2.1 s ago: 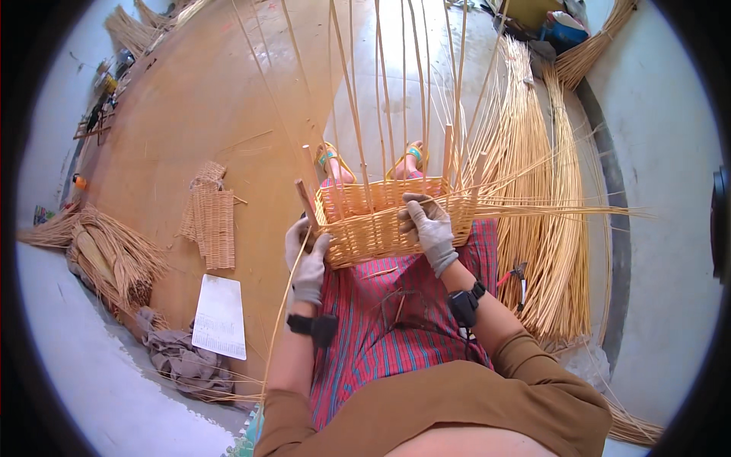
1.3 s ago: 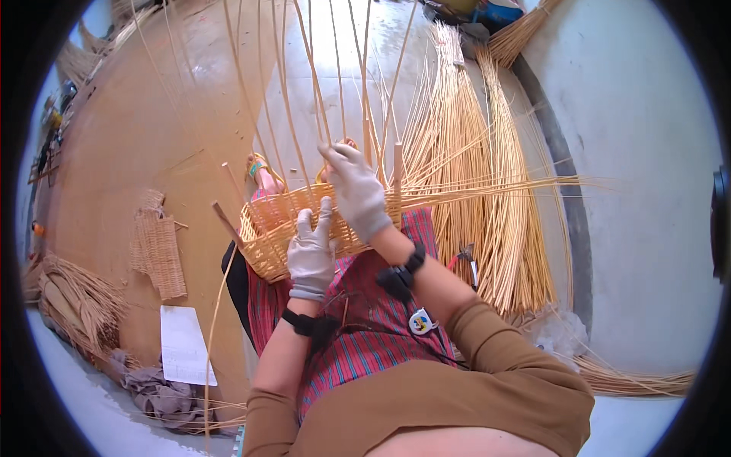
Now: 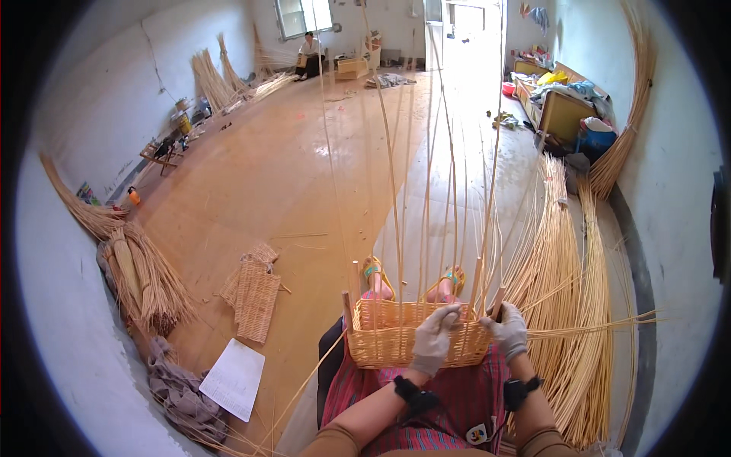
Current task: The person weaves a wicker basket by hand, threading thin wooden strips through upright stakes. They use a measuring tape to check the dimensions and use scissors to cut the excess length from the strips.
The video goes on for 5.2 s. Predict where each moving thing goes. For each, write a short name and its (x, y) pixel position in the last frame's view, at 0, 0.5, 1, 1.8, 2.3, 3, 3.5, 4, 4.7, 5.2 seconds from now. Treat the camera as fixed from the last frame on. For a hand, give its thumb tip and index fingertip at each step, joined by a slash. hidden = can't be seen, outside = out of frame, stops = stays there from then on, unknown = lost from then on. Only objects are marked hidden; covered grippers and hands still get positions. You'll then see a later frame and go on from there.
left hand: (453, 315)/(457, 303) (403, 346)/(401, 339) (365, 341)/(358, 319) (371, 325)/(367, 314) (406, 327)/(403, 323) (435, 346)/(446, 313) (440, 336)/(441, 308) (421, 316)/(422, 297) (380, 339)/(372, 319) (381, 328)/(370, 315)
right hand: (481, 320)/(492, 313) (470, 306)/(486, 293) (350, 362)/(347, 351) (456, 329)/(456, 318) (427, 341)/(425, 336) (465, 293)/(468, 275) (455, 322)/(465, 294) (427, 322)/(443, 293) (459, 438)/(451, 432) (471, 410)/(465, 406)

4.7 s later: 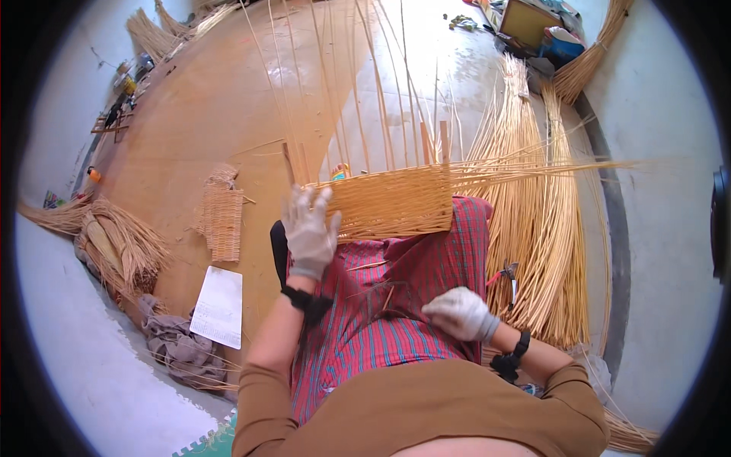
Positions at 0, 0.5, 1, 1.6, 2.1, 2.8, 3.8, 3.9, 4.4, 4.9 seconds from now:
partly woven wicker basket: (377, 205) (379, 209) (376, 211) (376, 211) (376, 211) (378, 212) (373, 191) (373, 191) (373, 192) (387, 180)
small blue and white tape measure: hidden hidden (398, 274) (462, 132) (457, 137) (457, 257) (437, 273) (436, 272) (432, 273) (429, 276)
left hand: (339, 214)/(327, 191) (340, 204)/(327, 191) (393, 268)/(401, 266) (284, 152)/(283, 150) (283, 160)/(283, 157) (315, 232)/(301, 206) (310, 210)/(297, 195) (310, 209)/(296, 194) (310, 209)/(295, 194) (332, 187)/(319, 164)
right hand: (437, 321)/(427, 313) (444, 283)/(438, 282) (396, 257)/(388, 254) (446, 131)/(455, 129) (451, 139)/(447, 133) (454, 246)/(453, 250) (433, 250)/(428, 253) (433, 251)/(428, 252) (432, 252)/(426, 255) (427, 253)/(427, 257)

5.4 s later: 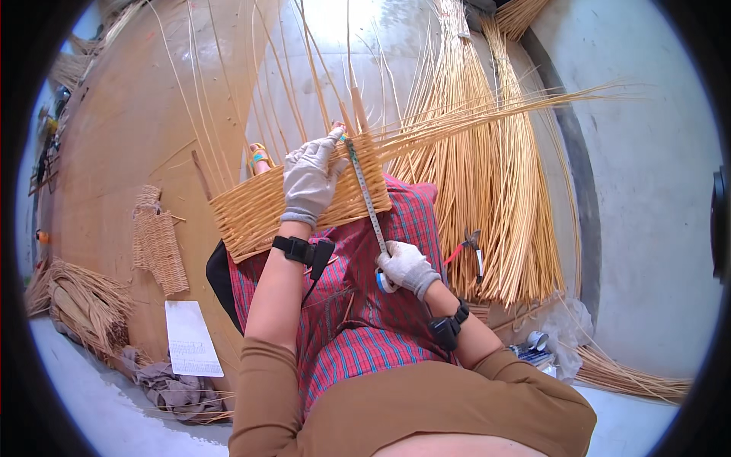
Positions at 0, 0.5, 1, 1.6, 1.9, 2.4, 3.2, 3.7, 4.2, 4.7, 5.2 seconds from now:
partly woven wicker basket: (299, 197) (299, 200) (296, 202) (298, 202) (293, 204) (297, 206) (283, 235) (306, 263) (345, 234) (342, 110) (336, 161)
small blue and white tape measure: (386, 280) (388, 278) (397, 237) (389, 237) (385, 239) (401, 249) (398, 340) stops
left hand: (344, 162)/(339, 130) (342, 162)/(337, 140) (344, 169)/(339, 147) (346, 170)/(340, 148) (345, 173)/(342, 146) (360, 168)/(338, 144) (340, 217)/(318, 187) (357, 279)/(330, 241) (399, 300)/(348, 252) (267, 78)/(277, 61) (277, 106)/(298, 113)
right hand: (380, 256)/(382, 257) (382, 253)/(377, 258) (388, 209)/(380, 217) (386, 208)/(381, 212) (383, 210)/(378, 213) (400, 213)/(388, 221) (414, 243)/(409, 227) (447, 139)/(446, 113) (447, 142)/(427, 154) (384, 55)/(371, 69) (378, 120)/(364, 131)

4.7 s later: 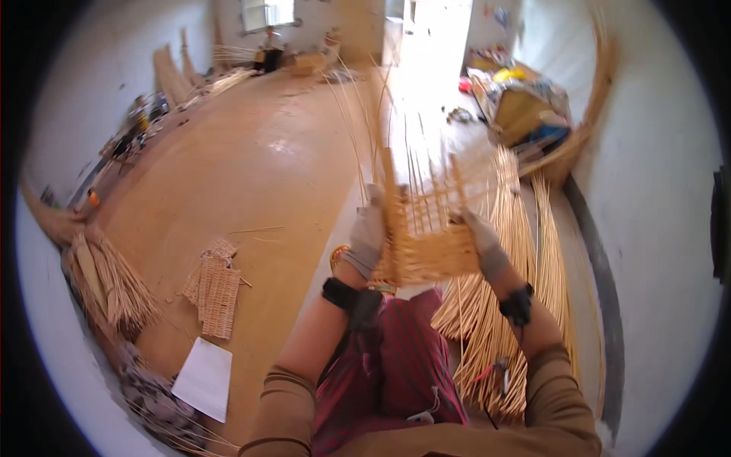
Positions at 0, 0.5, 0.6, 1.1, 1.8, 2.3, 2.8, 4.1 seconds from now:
partly woven wicker basket: (425, 242) (411, 275) (412, 272) (404, 272) (395, 278) (373, 327) stops
left hand: (387, 206)/(392, 196) (381, 227)/(392, 237) (384, 228)/(392, 237) (364, 235)/(372, 242) (331, 210)/(357, 215) (335, 339)/(327, 323) (371, 345)/(370, 308) (363, 323)/(355, 313)
right hand: (459, 208)/(449, 217) (446, 254)/(434, 262) (447, 256)/(433, 265) (449, 260)/(432, 266) (434, 255)/(425, 254) (387, 337)/(404, 293) (375, 348)/(388, 311) (403, 308)/(407, 310)

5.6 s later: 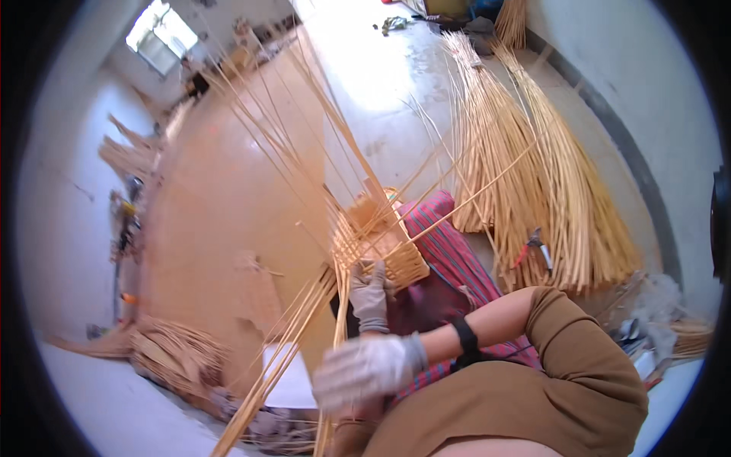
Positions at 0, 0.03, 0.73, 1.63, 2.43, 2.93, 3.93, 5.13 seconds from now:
partly woven wicker basket: (379, 243) (380, 243) (372, 263) (372, 252) (372, 253) (372, 253) (383, 242) (373, 247)
left hand: (381, 260)/(378, 263) (383, 264)/(380, 266) (388, 268)/(381, 264) (382, 260)/(384, 262) (327, 307)/(324, 310) (376, 312)/(359, 284) (377, 275)/(360, 268) (387, 263)/(372, 240)
right hand: (355, 391)/(323, 394) (363, 376)/(331, 375) (307, 214)/(306, 204) (359, 210)/(333, 172) (392, 337)/(383, 332) (394, 389)/(393, 374) (420, 236)/(419, 232) (442, 227)/(440, 222)

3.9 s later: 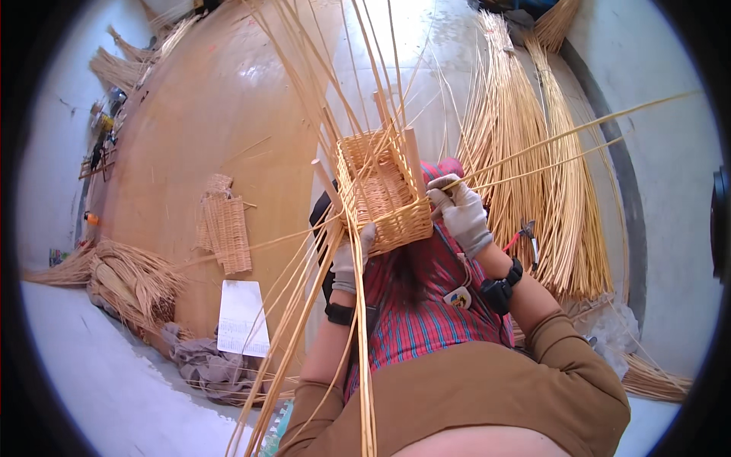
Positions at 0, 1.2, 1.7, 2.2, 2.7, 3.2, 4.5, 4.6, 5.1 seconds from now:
partly woven wicker basket: (384, 192) (374, 195) (374, 195) (359, 189) (371, 191) (364, 195) (374, 186) (375, 193) (379, 192)
left hand: (375, 226)/(352, 215) (388, 215)/(377, 187) (394, 212)/(371, 183) (363, 245)/(345, 194) (410, 228)/(388, 188) (415, 204)/(381, 166) (421, 192)/(402, 172) (425, 257)/(420, 236) (448, 304)/(449, 292)
right hand: (433, 195)/(432, 190) (460, 191)/(459, 185) (446, 165)/(449, 146) (376, 230)/(365, 183) (414, 165)/(410, 144) (455, 196)/(467, 185) (401, 173)/(408, 166) (398, 173)/(402, 157) (451, 318)/(443, 299)

